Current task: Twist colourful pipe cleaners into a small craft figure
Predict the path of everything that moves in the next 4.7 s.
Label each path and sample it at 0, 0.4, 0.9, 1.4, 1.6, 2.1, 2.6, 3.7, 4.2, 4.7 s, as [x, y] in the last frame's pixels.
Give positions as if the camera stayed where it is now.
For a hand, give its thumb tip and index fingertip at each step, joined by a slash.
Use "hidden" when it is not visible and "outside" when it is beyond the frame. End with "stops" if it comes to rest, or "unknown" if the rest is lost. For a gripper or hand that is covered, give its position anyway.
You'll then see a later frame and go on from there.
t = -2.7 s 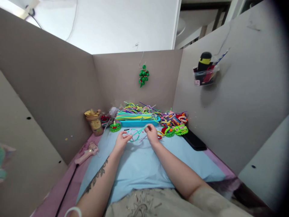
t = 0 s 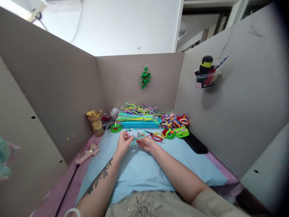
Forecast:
teal pipe cleaner figure: [136, 138] [136, 138] [134, 136] [128, 136] [129, 136] [135, 139] stops
left hand: [134, 137]/[128, 135] [134, 137]/[128, 135] [131, 135]/[124, 134] [127, 133]/[120, 134] [128, 133]/[121, 134] [134, 137]/[127, 136] stops
right hand: [136, 140]/[139, 135] [136, 140]/[138, 136] [134, 144]/[136, 137] [136, 161]/[133, 156] [135, 139]/[134, 140] [137, 136]/[138, 136] [138, 136]/[137, 136] [137, 138]/[135, 138] stops

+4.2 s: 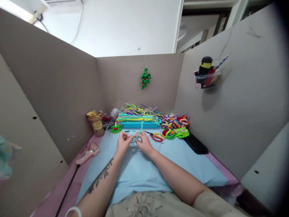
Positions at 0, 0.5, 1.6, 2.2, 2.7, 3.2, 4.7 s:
right hand: [136, 140]/[134, 137] [135, 139]/[134, 139] [139, 133]/[138, 134] [138, 135]/[139, 136] [138, 136]/[138, 139] [139, 134]/[139, 138] [140, 139]/[136, 139]

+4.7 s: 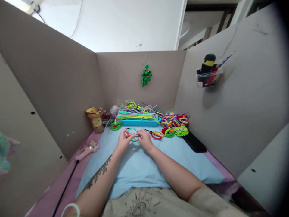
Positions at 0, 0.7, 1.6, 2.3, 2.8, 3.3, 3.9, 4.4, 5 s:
right hand: [140, 136]/[136, 137] [139, 137]/[135, 137] [134, 144]/[134, 134] [139, 139]/[133, 130] [138, 136]/[136, 128] [137, 137]/[135, 134] stops

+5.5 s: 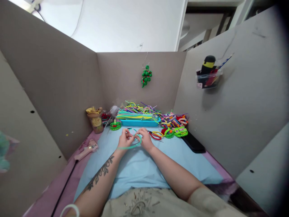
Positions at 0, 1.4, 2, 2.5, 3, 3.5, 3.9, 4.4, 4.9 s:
teal pipe cleaner figure: [136, 139] [135, 133] [134, 133] stops
right hand: [136, 135]/[135, 136] [137, 131]/[137, 135] [136, 132]/[137, 134] [143, 127]/[145, 129] [145, 131]/[141, 130] [142, 131]/[139, 131] stops

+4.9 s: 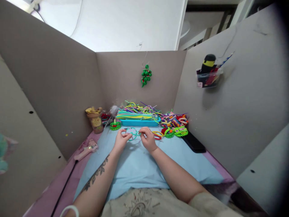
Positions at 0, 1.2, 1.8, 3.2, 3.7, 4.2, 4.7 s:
right hand: [142, 133]/[139, 133] [135, 138]/[135, 135] [134, 139]/[136, 137] [138, 133]/[139, 130] [135, 136]/[133, 135] [137, 135]/[135, 132] [137, 134]/[135, 130]

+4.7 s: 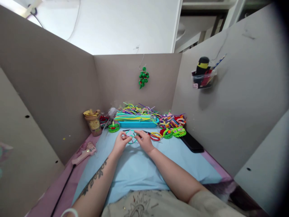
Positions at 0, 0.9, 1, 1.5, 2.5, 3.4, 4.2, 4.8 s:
right hand: [135, 136]/[133, 132] [137, 135]/[134, 134] [137, 135]/[134, 135] [137, 134]/[135, 137] [135, 137]/[134, 138] [137, 135]/[135, 135] [134, 140]/[132, 140] [135, 140]/[133, 140]

